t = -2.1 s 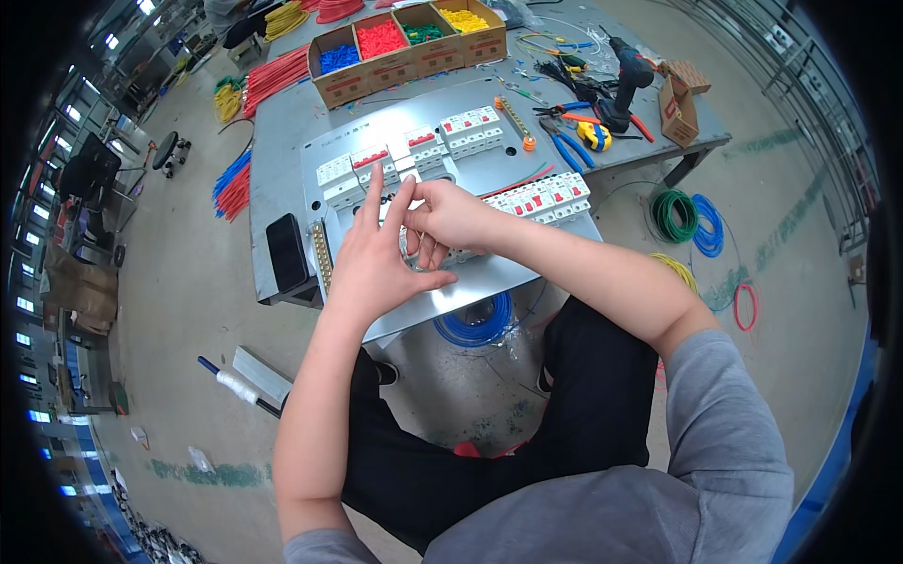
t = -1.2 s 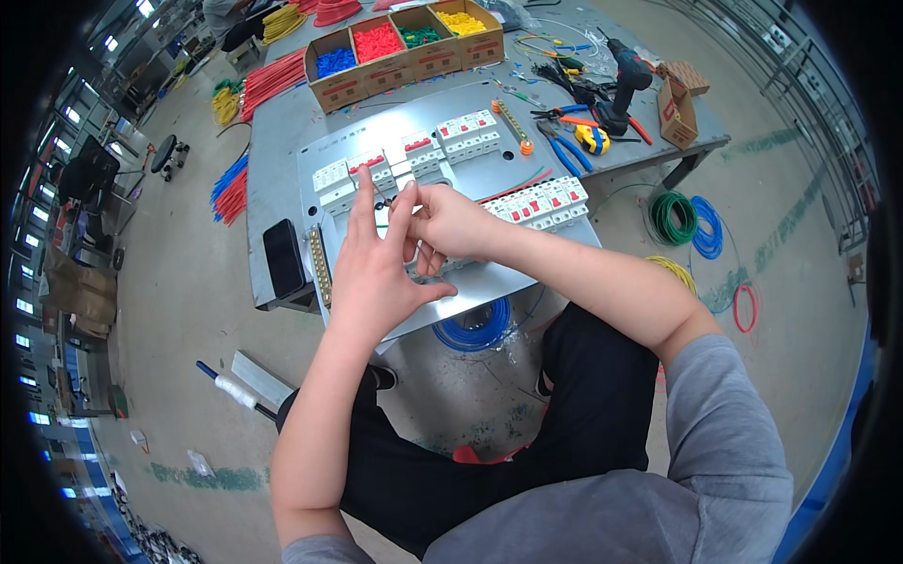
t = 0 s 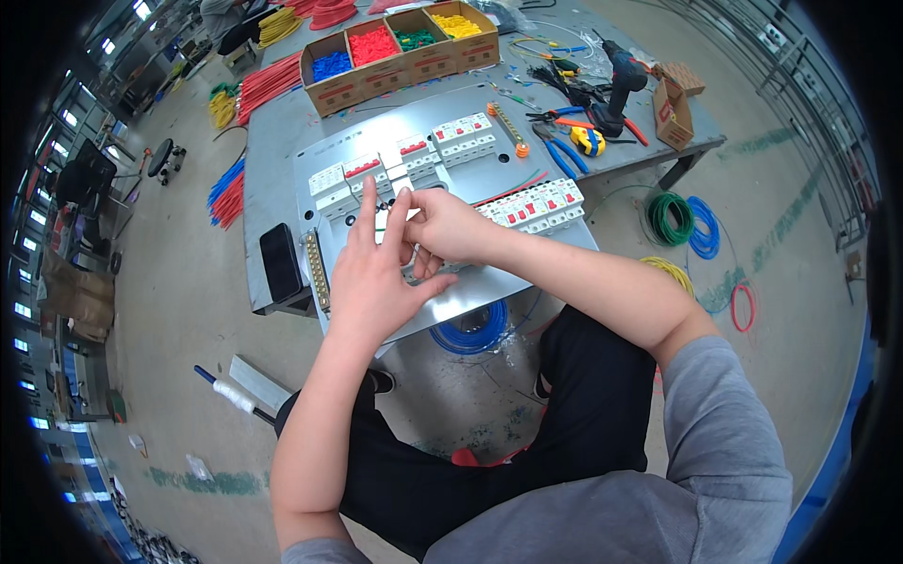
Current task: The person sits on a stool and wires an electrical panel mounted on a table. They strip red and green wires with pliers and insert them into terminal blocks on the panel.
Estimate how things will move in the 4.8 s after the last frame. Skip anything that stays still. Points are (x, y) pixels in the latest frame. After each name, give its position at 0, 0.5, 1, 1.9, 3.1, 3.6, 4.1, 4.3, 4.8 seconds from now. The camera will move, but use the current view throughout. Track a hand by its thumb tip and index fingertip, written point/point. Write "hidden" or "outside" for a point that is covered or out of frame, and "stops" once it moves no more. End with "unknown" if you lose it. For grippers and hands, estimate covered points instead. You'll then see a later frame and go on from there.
right hand: (398, 226)/(393, 229) (388, 213)/(385, 218) (403, 211)/(399, 218) (407, 221)/(399, 224) (407, 223)/(395, 224) (415, 231)/(401, 229) (418, 237)/(402, 237) (412, 233)/(401, 234) (409, 225)/(410, 226)

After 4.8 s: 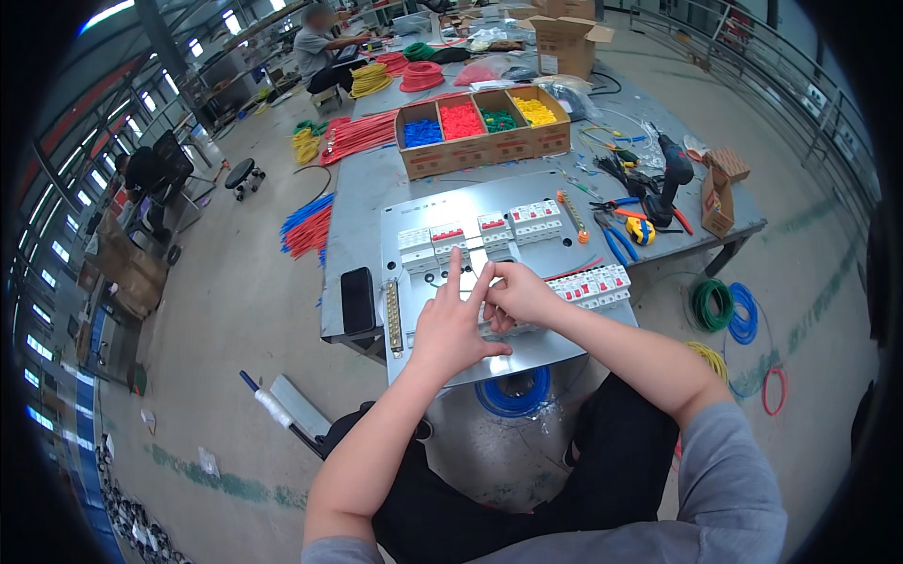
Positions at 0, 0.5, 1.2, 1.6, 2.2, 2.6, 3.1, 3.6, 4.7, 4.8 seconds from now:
thin bare copper wire: hidden hidden hidden (487, 284) (494, 275) (494, 273) (493, 271) (493, 268) (473, 290) (482, 308)
left hand: (502, 352)/(491, 265) (504, 356)/(491, 268) (508, 354)/(498, 267) (476, 298)/(452, 245) (387, 289)/(347, 275) (377, 292)/(349, 278) (354, 265)/(330, 273) (370, 278)/(337, 273) (457, 301)/(444, 257) (474, 325)/(464, 275)
right hand: (481, 289)/(481, 290) (479, 291)/(480, 294) (483, 295)/(477, 302) (485, 288)/(488, 291) (492, 278)/(495, 282) (486, 279)/(488, 281) (493, 273)/(494, 276) (491, 270)/(496, 277) (488, 299)/(479, 313) (485, 313)/(477, 327)

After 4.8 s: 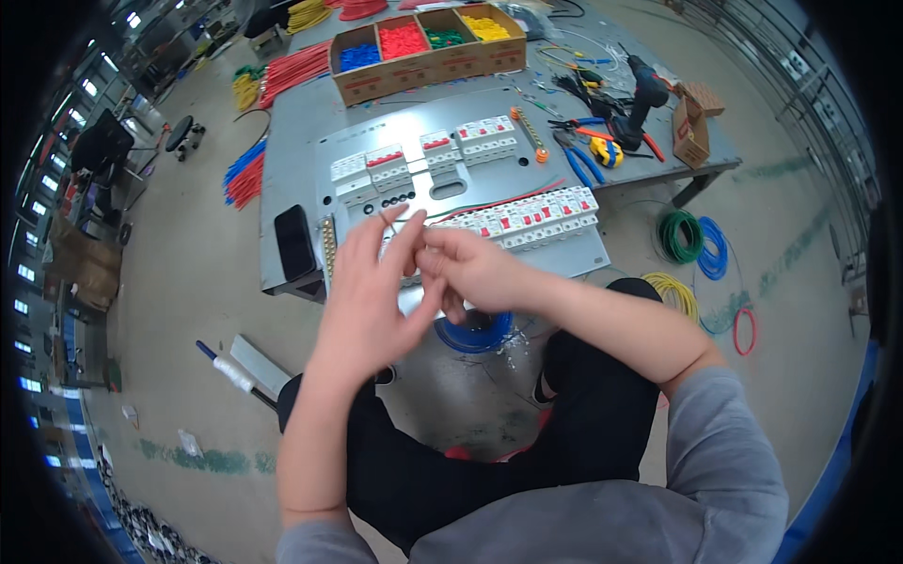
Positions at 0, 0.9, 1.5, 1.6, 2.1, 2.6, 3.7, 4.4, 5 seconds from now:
thin bare copper wire: (420, 243) (480, 277) (498, 257) (519, 210) (565, 158) (564, 158) (568, 167) (566, 163) (559, 160)
left hand: (411, 265)/(394, 206) (433, 311)/(428, 308) (456, 325)/(450, 323) (452, 322)/(447, 321) (443, 319)/(437, 322) (441, 320)/(436, 322) (357, 345)/(320, 291) (356, 333)/(335, 305) (336, 310)/(335, 307)
right hand: (424, 248)/(417, 265) (499, 266)/(500, 272) (484, 265)/(477, 279) (510, 216)/(506, 230) (558, 158)/(559, 172) (560, 158)/(562, 173) (562, 165)/(564, 179) (553, 176)/(552, 190) (544, 177)/(547, 191)

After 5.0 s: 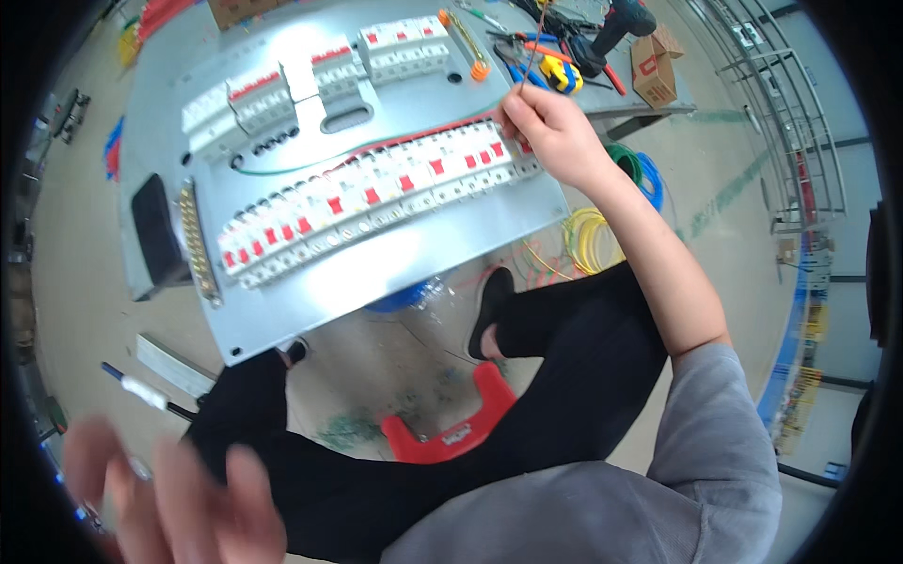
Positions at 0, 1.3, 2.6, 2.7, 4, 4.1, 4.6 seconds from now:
thin bare copper wire: (523, 79) (294, 146) (321, 173) (324, 173) (350, 205) (346, 212) (331, 214)
left hand: (193, 406)/(187, 412) (226, 197)/(246, 250) (348, 242)/(362, 253) (354, 247)/(366, 261) (370, 280)/(372, 286) (372, 284)/(370, 292) (375, 279)/(369, 311)
right hand: (500, 101)/(499, 119) (325, 107)/(286, 142) (310, 124)/(303, 125) (309, 138)/(303, 129) (333, 165)/(334, 171) (331, 178)/(336, 184) (328, 232)/(330, 228)

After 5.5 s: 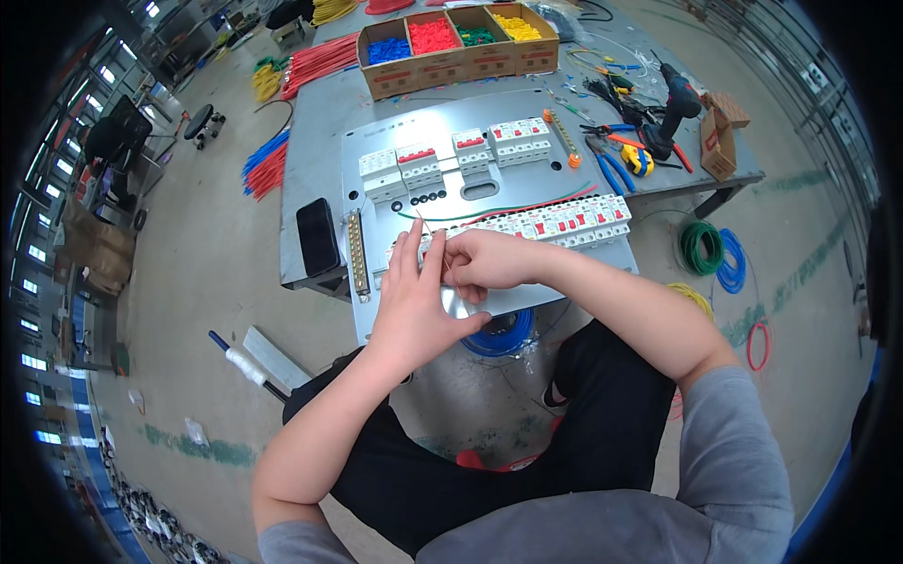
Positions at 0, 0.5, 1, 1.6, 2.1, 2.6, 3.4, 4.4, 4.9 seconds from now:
thin bare copper wire: (446, 255) (477, 327) (465, 304) (484, 250) (483, 248) (549, 126) (558, 100) (564, 110) (567, 111)
left hand: (478, 315)/(438, 232) (481, 348)/(451, 271) (432, 322)/(428, 321) (489, 316)/(480, 323) (488, 313)/(471, 322) (500, 321)/(471, 339) (493, 327)/(468, 340) (456, 300)/(434, 313) (469, 290)/(447, 305)
right hand: (450, 278)/(450, 282) (473, 326)/(473, 330) (486, 296)/(480, 298) (484, 280)/(473, 286) (474, 224)/(476, 245) (572, 110)/(555, 116) (569, 105)/(559, 110) (578, 100)/(571, 108) (579, 103)/(572, 110)

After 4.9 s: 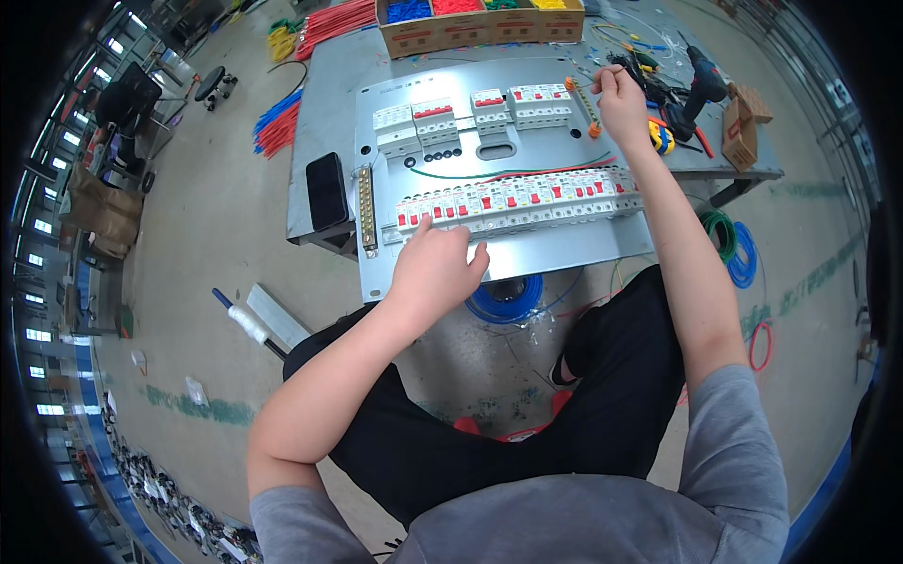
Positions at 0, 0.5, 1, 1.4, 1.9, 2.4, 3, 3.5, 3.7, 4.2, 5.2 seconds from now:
thin bare copper wire: (591, 79) (590, 79) (590, 75) (600, 74) hidden hidden hidden hidden hidden hidden (498, 202)
left hand: (481, 249)/(456, 263) (491, 256)/(467, 263) (508, 257)/(485, 264) (529, 264)/(504, 272) (536, 250)/(516, 254) (542, 262)/(520, 265) (530, 313)/(515, 309) (515, 317)/(502, 313) (509, 314)/(497, 310) (526, 302)/(520, 284) (475, 227)/(471, 269)
right hand: (604, 72)/(596, 78) (607, 71)/(598, 78) (605, 70)/(595, 75) (619, 62)/(604, 75) (535, 197)/(513, 195) (581, 165)/(559, 163) (607, 174)/(585, 176) (617, 168)/(599, 174) (630, 163)/(613, 170) (608, 155)/(603, 177) (490, 208)/(487, 208)

